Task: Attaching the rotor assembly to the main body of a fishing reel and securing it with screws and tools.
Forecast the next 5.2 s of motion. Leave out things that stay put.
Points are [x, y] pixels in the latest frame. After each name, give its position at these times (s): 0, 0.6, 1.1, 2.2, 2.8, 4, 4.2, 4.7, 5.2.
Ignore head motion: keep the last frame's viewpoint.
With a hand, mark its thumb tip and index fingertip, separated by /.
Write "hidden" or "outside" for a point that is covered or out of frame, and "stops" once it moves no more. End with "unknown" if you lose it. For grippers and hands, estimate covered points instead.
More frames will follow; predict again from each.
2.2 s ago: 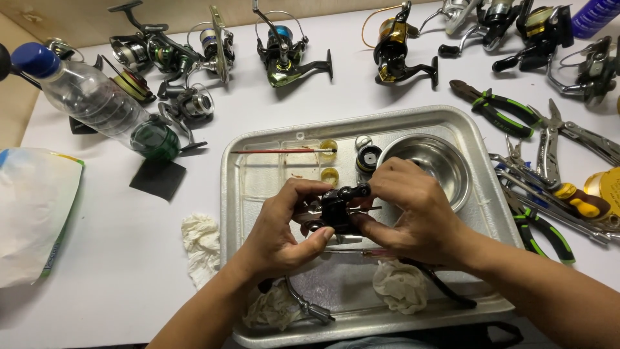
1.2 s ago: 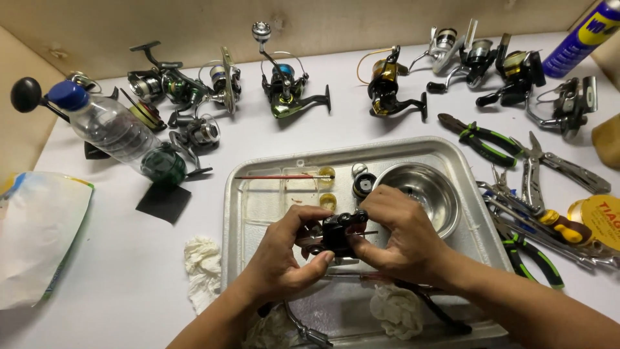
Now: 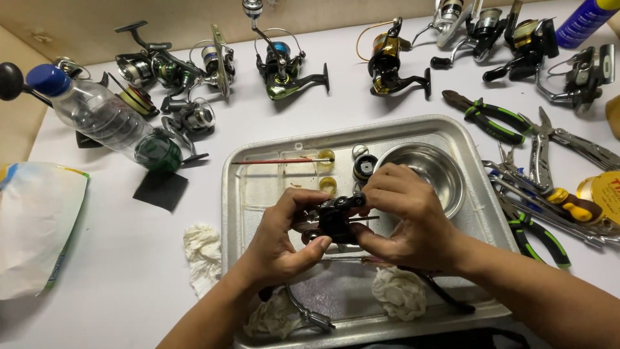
right hand: [355, 226]/[359, 213] [346, 224]/[361, 216] [348, 223]/[359, 218] [347, 223]/[353, 214] [345, 223]/[360, 215] [346, 220]/[367, 225] [346, 222]/[362, 223] [348, 226]/[355, 221] [351, 229]/[354, 228]

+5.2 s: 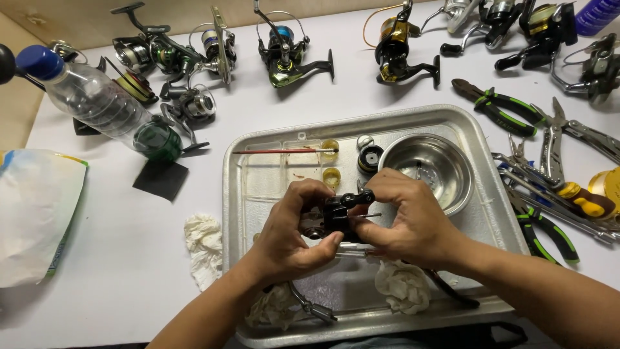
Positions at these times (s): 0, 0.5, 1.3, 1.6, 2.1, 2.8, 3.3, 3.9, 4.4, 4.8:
black spinning reel with silver foot: [336, 215] [336, 214] [337, 214] [336, 214] [335, 214] [336, 214] [334, 214] [270, 178] [271, 183] [279, 192]
stained crumpled tissue: [274, 308] [274, 308] [274, 308] [274, 308] [274, 308] [274, 308] [274, 308] [274, 308] [258, 317] [251, 316]
left hand: [337, 237]/[328, 195] [338, 235]/[328, 196] [340, 233]/[326, 192] [338, 231]/[323, 192] [337, 233]/[322, 194] [338, 233]/[323, 193] [336, 231]/[321, 191] [269, 184]/[249, 161] [263, 190]/[251, 166] [268, 202]/[261, 170]
right hand: [355, 222]/[359, 221] [358, 222]/[356, 217] [354, 218]/[354, 217] [352, 220]/[359, 213] [356, 224]/[357, 210] [354, 224]/[358, 205] [361, 223]/[356, 208] [378, 274]/[362, 273] [273, 311]/[272, 304] [255, 319]/[265, 314]

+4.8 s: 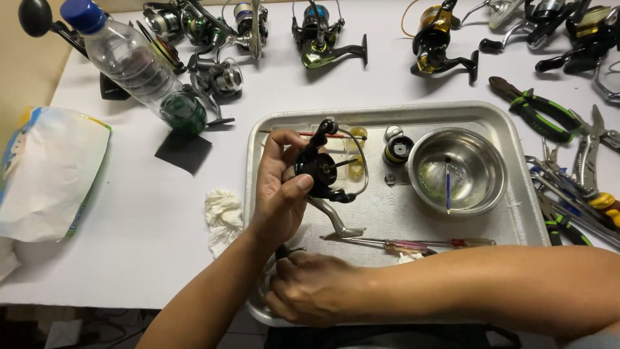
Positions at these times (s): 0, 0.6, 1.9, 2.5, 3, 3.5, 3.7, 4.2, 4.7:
black spinning reel with silver foot: [317, 172] [322, 178] [332, 180] [339, 185] [340, 185] [341, 185] [338, 181] [338, 179] [358, 189]
L-shaped steel socket wrench: [575, 196] [575, 196] [575, 196] [571, 189] [572, 186] outside outside [577, 188] [497, 225]
stained crumpled tissue: [270, 294] [269, 294] [291, 289] stops
left hand: [306, 180]/[299, 148] [311, 185]/[305, 153] [325, 187]/[316, 150] [335, 193]/[321, 156] [332, 193]/[323, 157] [336, 193]/[326, 156] [331, 190]/[324, 156] [328, 184]/[327, 151] [350, 197]/[350, 162]
right hand: [275, 297]/[284, 292] [282, 304]/[292, 300] outside [557, 189]/[573, 189] [562, 176]/[568, 162] [601, 146]/[605, 138] outside [605, 149]/[579, 142] [483, 208]/[461, 204]

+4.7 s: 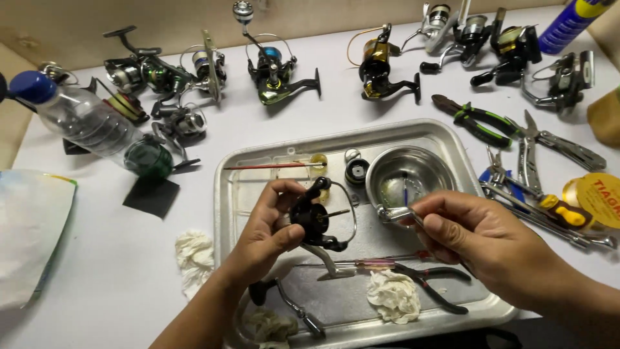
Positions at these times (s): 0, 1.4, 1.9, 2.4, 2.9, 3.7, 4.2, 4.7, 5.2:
black spinning reel with silver foot: [310, 219] [302, 230] [299, 235] [312, 242] [314, 255] [308, 271] [308, 273] [309, 247] [306, 235]
L-shaped steel socket wrench: [441, 238] [370, 291] [366, 292] [379, 261] [389, 264] [391, 250] [387, 245] [385, 250] [381, 260]
left hand: [301, 229]/[302, 194] [308, 235]/[283, 241] [305, 243]/[281, 249] [317, 259]/[296, 234] [299, 264]/[309, 225] [307, 248]/[328, 246] [309, 247]/[331, 237] [298, 233]/[322, 215] [314, 255]/[293, 227]
right hand: [426, 223]/[408, 220] [353, 261]/[348, 257] [348, 263]/[348, 263] [364, 256]/[375, 256] [367, 265]/[384, 259] [361, 277]/[374, 265] [355, 275]/[365, 262] [368, 255]/[361, 243] [373, 267]/[369, 251]

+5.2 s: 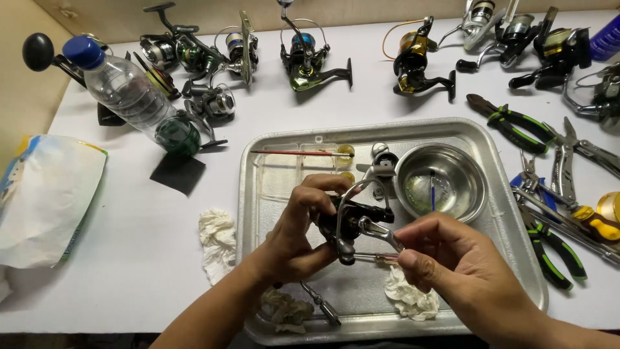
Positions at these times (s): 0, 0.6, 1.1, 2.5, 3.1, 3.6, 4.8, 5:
black spinning reel with silver foot: [341, 221] [341, 214] [343, 222] [348, 233] [346, 219] [343, 226] [340, 242] [341, 244]
L-shaped steel socket wrench: [412, 254] [393, 282] [409, 255] [420, 257] [405, 271] [399, 285] [401, 266] [402, 268]
left hand: [347, 242]/[329, 212] [349, 222]/[328, 219] [345, 239]/[346, 210] [337, 226]/[352, 213] [346, 230]/[334, 210] [347, 248]/[332, 228] [325, 254]/[340, 223] [326, 252]/[340, 228]
right hand: [402, 260]/[397, 244] [383, 253]/[387, 245] [393, 249]/[411, 252] [407, 259]/[404, 250] [391, 250]/[400, 246] [384, 259]/[402, 260] [380, 264]/[409, 262] [380, 266]/[410, 265]

